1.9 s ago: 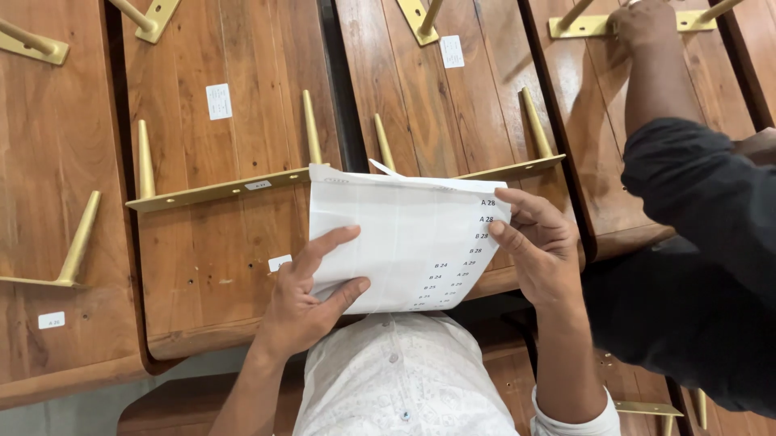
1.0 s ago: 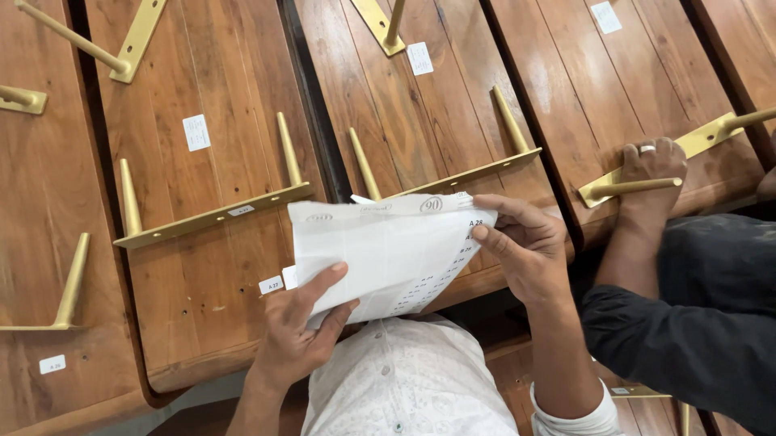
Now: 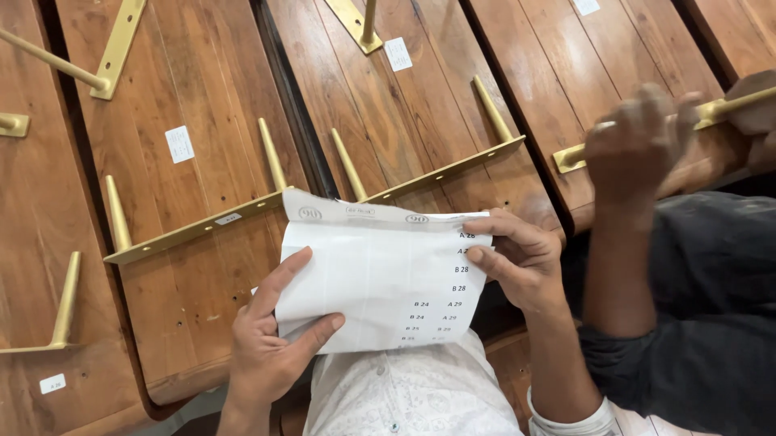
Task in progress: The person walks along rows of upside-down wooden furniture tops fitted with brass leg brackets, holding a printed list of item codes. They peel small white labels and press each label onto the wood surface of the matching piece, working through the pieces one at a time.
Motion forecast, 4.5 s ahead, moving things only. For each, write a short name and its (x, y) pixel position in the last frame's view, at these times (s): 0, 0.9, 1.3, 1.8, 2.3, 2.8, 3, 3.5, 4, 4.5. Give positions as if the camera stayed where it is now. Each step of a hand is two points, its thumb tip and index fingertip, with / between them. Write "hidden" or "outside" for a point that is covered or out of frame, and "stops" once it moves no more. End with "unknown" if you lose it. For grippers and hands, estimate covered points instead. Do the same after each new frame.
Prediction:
white sheet of printed code labels: (381, 276) (375, 273) (367, 282) (243, 286) (256, 284) (257, 281) (256, 285) (266, 286) (280, 296) (284, 298)
small white code label: (467, 235) (476, 251) (496, 222) (466, 224) (464, 224) (462, 223) (465, 225) (462, 225) (460, 223) (454, 219)
small white code label: hidden hidden hidden (327, 233) (336, 235) (336, 235) (336, 239) (342, 234) stops
left hand: (340, 321)/(308, 256) (333, 323)/(305, 278) (327, 338)/(301, 280) (220, 341)/(159, 295) (233, 336)/(175, 294) (234, 335)/(180, 289) (233, 338)/(180, 292) (245, 340)/(190, 296) (270, 346)/(210, 312) (281, 352)/(218, 323)
right hand: (471, 255)/(469, 228) (488, 258)/(484, 244) (510, 226)/(504, 214) (483, 220)/(478, 221) (482, 226)/(469, 225) (482, 229)/(462, 225) (484, 230)/(465, 225) (479, 226)/(463, 224) (476, 225)/(462, 221) (466, 248)/(462, 212)

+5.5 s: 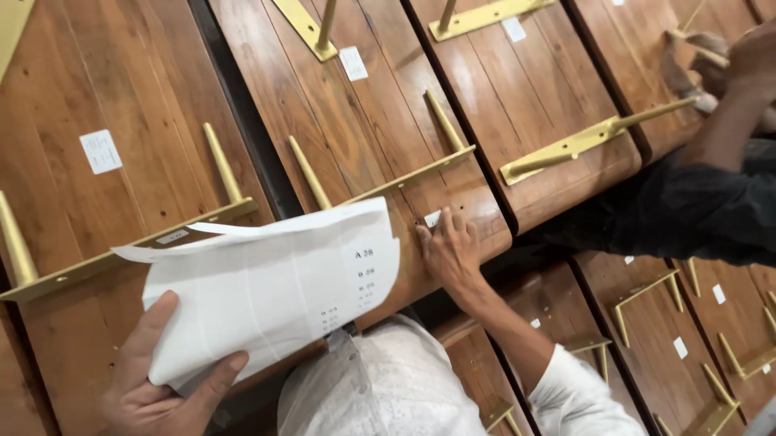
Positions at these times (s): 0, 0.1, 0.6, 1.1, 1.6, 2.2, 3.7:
white sheet of printed code labels: (273, 291) (275, 288) (278, 279) (316, 275) (322, 271) (325, 268) (246, 292)
small white code label: (364, 253) (370, 252) (355, 206) (380, 203) (410, 221) (423, 236) (431, 181)
left hand: (235, 352)/(175, 297) (237, 354)/(179, 295) (245, 341)/(184, 282) (291, 327)/(251, 274) (297, 335)/(264, 283) (303, 336)/(275, 289) (216, 352)/(176, 301)
right hand: (416, 233)/(435, 225) (413, 241)/(428, 232) (425, 238)/(437, 233) (388, 274)/(392, 214) (417, 251)/(415, 206) (426, 244)/(423, 218) (433, 181)/(438, 166)

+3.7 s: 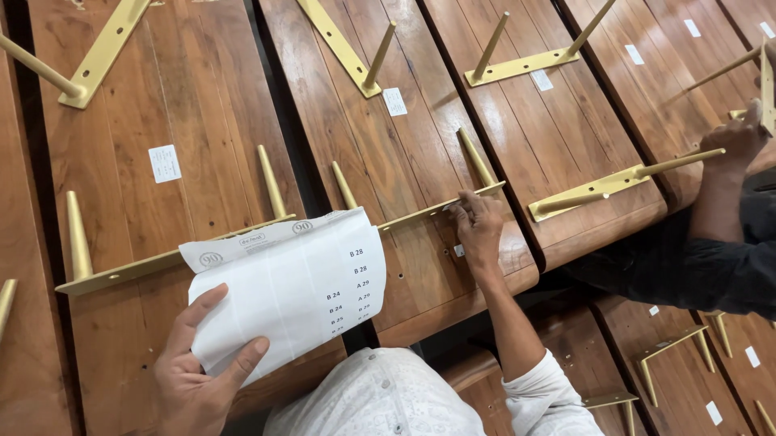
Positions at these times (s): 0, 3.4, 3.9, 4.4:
white sheet of printed code labels: (289, 291) hidden hidden (419, 235)
small white code label: (452, 206) (395, 217) stops
brass two-legged bracket: (589, 193) (539, 169) (558, 159) (558, 159)
right hand: (454, 206)/(459, 192) (560, 116)/(567, 109) (576, 134)/(592, 122) (551, 211)/(566, 182)

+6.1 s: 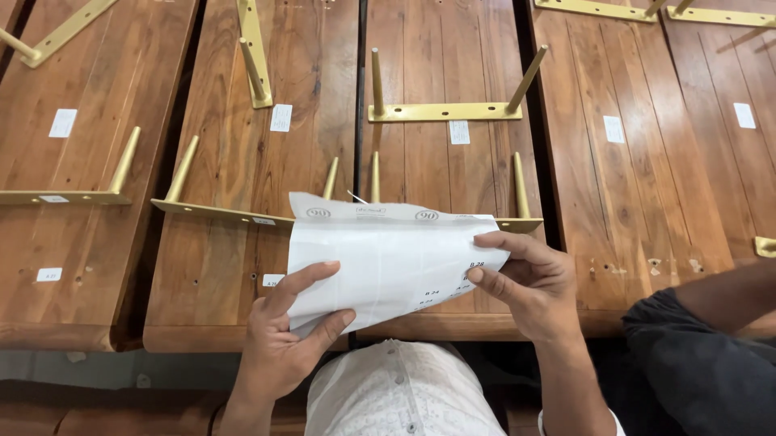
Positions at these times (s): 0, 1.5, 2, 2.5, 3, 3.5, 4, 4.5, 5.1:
white sheet of printed code labels: (386, 260) (357, 260) (305, 260) (308, 260) (315, 263) (322, 271) (322, 271) stops
small white code label: (469, 276) (460, 274) (461, 231) (461, 226) (460, 228) (460, 224) (462, 220) (466, 215) (471, 216)
brass two-legged bracket: (500, 223) (500, 223) (500, 223) (500, 223) (500, 223) (500, 223) (434, 187) (408, 188) (369, 196)
left hand: (351, 316)/(336, 268) (326, 301)/(312, 252) (273, 298)/(251, 248) (276, 299)/(254, 251) (281, 303)/(263, 254) (288, 306)/(270, 255) (288, 308)/(271, 260) (290, 311)/(272, 262) (285, 314)/(271, 269)
right hand: (476, 274)/(480, 239) (465, 284)/(471, 271) (469, 236)/(474, 228) (466, 231)/(471, 224) (467, 226)/(481, 220) (468, 224)/(485, 214) (466, 217)/(482, 207) (475, 214)/(479, 207) (451, 223)/(478, 214)

